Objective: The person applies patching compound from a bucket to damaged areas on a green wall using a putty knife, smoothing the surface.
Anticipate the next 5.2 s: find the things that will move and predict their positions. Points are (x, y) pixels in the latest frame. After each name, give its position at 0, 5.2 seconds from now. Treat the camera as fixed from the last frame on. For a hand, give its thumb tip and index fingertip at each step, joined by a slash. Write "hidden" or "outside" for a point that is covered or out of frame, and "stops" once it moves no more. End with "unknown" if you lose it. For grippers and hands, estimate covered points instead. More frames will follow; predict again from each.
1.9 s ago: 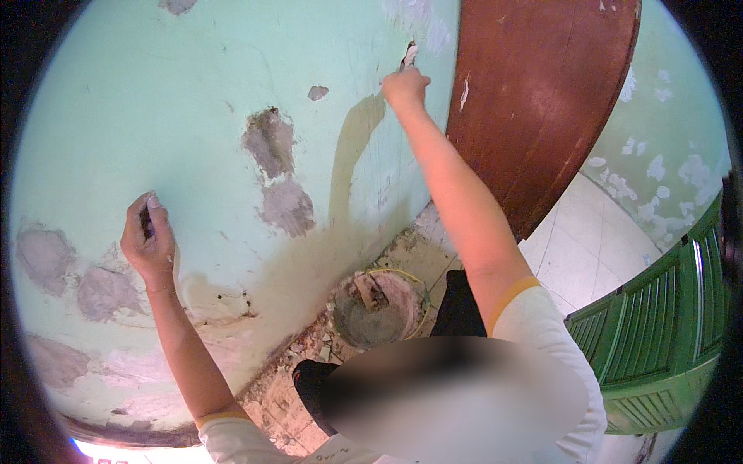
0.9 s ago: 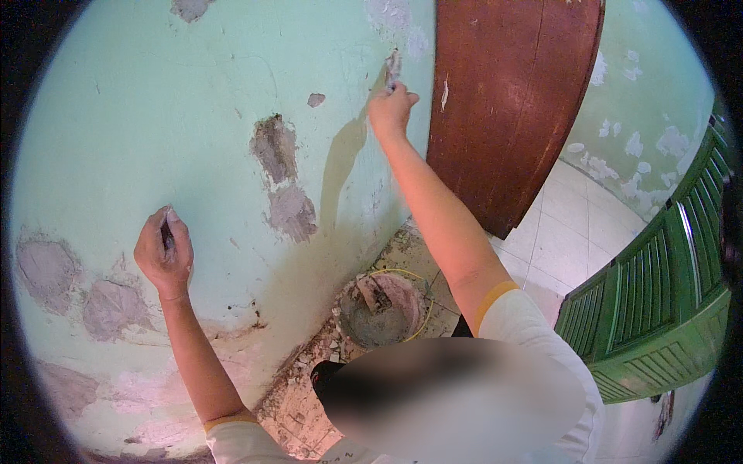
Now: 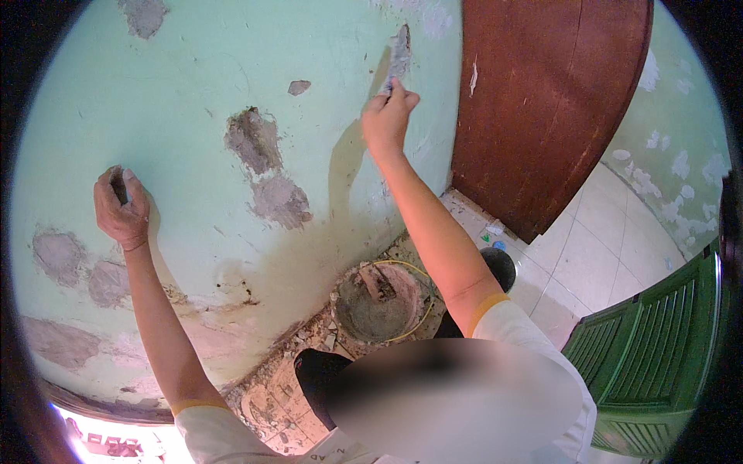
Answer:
putty knife with black handle: (395, 74) (379, 265)
right hand: (381, 96)/(398, 82) (400, 265)/(399, 262)

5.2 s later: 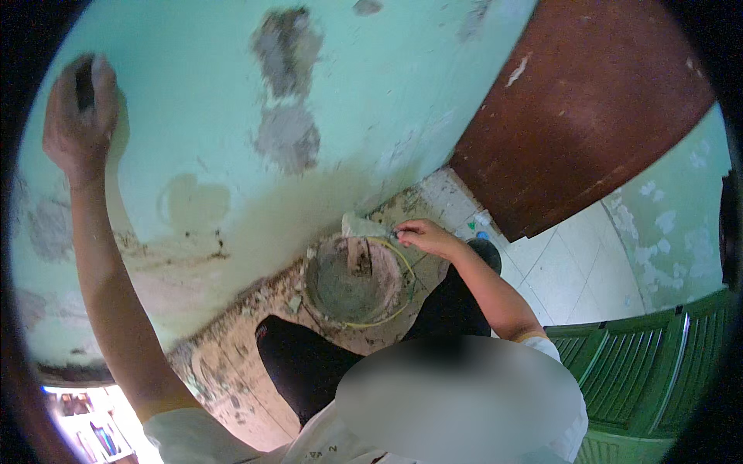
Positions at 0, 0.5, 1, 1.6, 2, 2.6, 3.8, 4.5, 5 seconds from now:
putty knife with black handle: (376, 230) (533, 66) (490, 23) (480, 23) (498, 21) (474, 41) (470, 96) (471, 86) (462, 71)
right hand: (401, 236)/(398, 231) (535, 80)/(531, 80) (478, 35)/(489, 39) (455, 29)/(470, 27) (484, 28)/(495, 27) (462, 52)/(475, 47) (455, 114)/(473, 99) (457, 104)/(475, 88) (448, 100)/(462, 83)

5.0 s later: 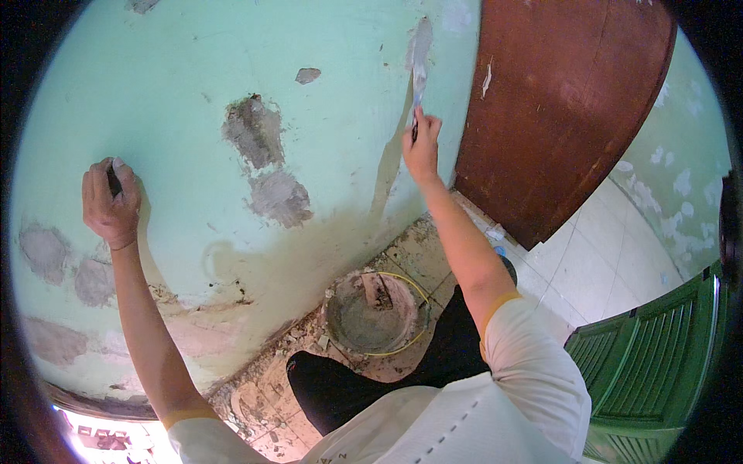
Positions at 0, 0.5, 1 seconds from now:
putty knife with black handle: (418, 99) (433, 51) (432, 57)
right hand: (413, 129)/(421, 109) (423, 79)/(436, 60) (416, 84)/(432, 67)

